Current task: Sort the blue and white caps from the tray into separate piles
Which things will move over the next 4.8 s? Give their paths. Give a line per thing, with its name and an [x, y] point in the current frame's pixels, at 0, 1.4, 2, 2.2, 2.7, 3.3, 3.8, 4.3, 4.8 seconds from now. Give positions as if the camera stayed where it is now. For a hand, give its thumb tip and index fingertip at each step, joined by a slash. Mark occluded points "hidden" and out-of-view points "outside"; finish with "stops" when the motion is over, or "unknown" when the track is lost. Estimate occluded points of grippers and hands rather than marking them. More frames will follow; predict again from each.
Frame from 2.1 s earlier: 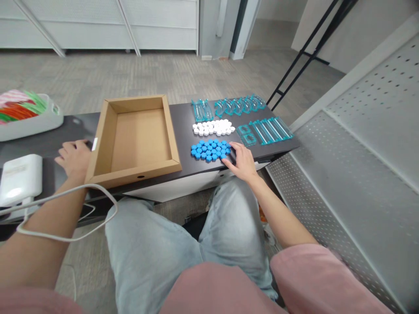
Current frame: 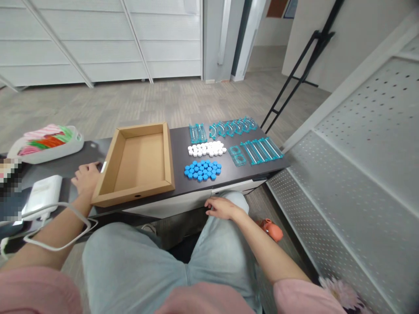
left hand: [97, 167]/[97, 164] [97, 167]/[99, 165] [97, 171]/[100, 170] [97, 172]/[100, 169] [101, 165]/[93, 165] [166, 189]/[166, 176] [208, 175]/[199, 157] [210, 178]/[202, 161] [214, 184]/[205, 158]

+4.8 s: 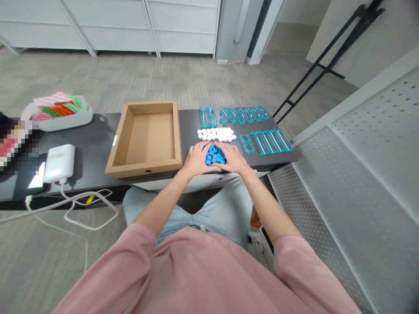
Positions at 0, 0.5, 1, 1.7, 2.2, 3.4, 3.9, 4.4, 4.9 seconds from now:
left hand: [220, 170]/[213, 143] [221, 176]/[220, 152] [161, 213]/[163, 208] [159, 208]/[160, 206] stops
right hand: [211, 164]/[211, 144] [218, 158]/[224, 137] [229, 195]/[227, 192] [229, 197]/[231, 194] [214, 178]/[217, 165] [216, 162]/[218, 147] [216, 160]/[219, 155] stops

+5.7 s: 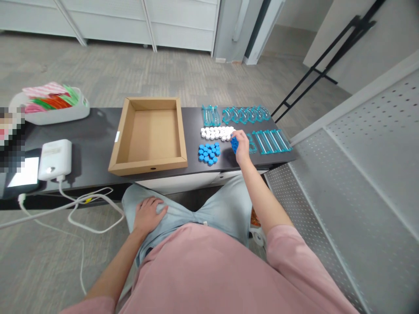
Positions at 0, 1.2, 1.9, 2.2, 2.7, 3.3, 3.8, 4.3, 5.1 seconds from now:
bunch of blue caps: [209, 154] [209, 154] [205, 154] [206, 154] [205, 153] [205, 153] [215, 140] [176, 126] [150, 142]
handful of blue caps: [234, 144] [143, 148] [143, 148] [143, 148] [143, 148] [143, 148] [143, 148] [143, 148] hidden
right hand: [235, 131]/[232, 139] [203, 129]/[206, 130] [198, 158]/[198, 148] [199, 158]/[199, 147] [199, 157]/[198, 149] [199, 157]/[199, 149] [208, 139]/[208, 136] [164, 127]/[166, 122] [222, 143]/[224, 137]

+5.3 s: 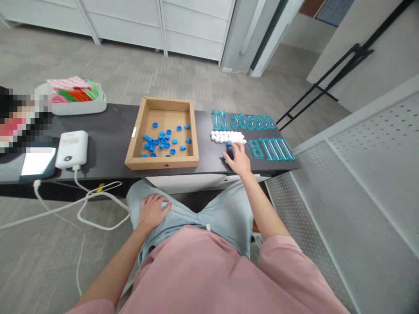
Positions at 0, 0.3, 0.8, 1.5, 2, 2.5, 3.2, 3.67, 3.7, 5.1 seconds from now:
few blue caps: [228, 149] [225, 152] [222, 155] hidden hidden hidden hidden hidden hidden hidden
handful of white caps: [219, 136] [219, 136] [219, 136] [216, 135] [213, 141] [211, 146] [211, 148] [212, 134] [210, 132] [165, 140]
left hand: [168, 202]/[169, 204] [168, 202]/[168, 204] [169, 203]/[170, 204] [168, 204]/[171, 204] [168, 204]/[169, 204] [168, 203]/[169, 204] [168, 204]/[171, 205] [169, 203]/[170, 203] [169, 203]/[170, 203] [164, 144]/[165, 142]
right hand: [223, 154]/[229, 143] [220, 155]/[223, 147] [217, 153]/[217, 152] [208, 134]/[209, 129] [209, 145]/[209, 136] [204, 148]/[206, 140] [206, 147]/[209, 144] [206, 131]/[205, 131] [204, 129]/[203, 129] [224, 150]/[222, 148]

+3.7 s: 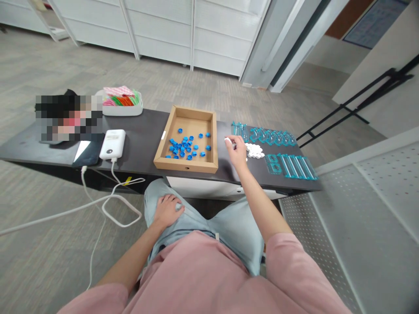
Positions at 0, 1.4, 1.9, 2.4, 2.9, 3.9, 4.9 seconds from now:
handful of white caps: [230, 142] [189, 146] [191, 150] [192, 149] [189, 150] stops
handful of white caps: [256, 152] [256, 152] [256, 152] [256, 152] [256, 152] [250, 149] [245, 154]
left hand: [182, 206]/[182, 206] [188, 149]/[188, 147] [193, 152]/[188, 151] [200, 159]/[198, 159] [141, 135]/[146, 133] [154, 146]/[148, 140] [151, 143]/[148, 140]
right hand: [225, 139]/[223, 138] [241, 161]/[239, 158] [239, 162]/[238, 159] [239, 161]/[238, 159] [237, 157]/[237, 156] [242, 151]/[253, 142] [242, 156]/[243, 151]

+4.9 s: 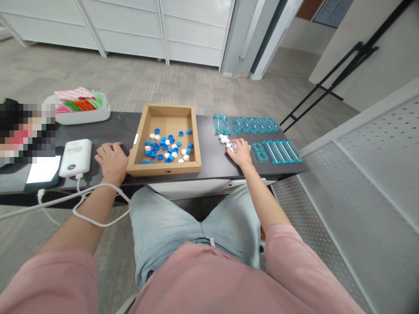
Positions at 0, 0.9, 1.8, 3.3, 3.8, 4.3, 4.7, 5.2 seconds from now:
handful of white caps: [231, 147] [169, 137] [176, 147] [184, 150] stops
right hand: [228, 149]/[229, 143] [162, 142]/[161, 133] [174, 152]/[175, 144] [165, 127]/[169, 129] [184, 129]/[185, 129] [219, 125]/[217, 126] [220, 147]/[221, 138] [221, 146]/[223, 141]

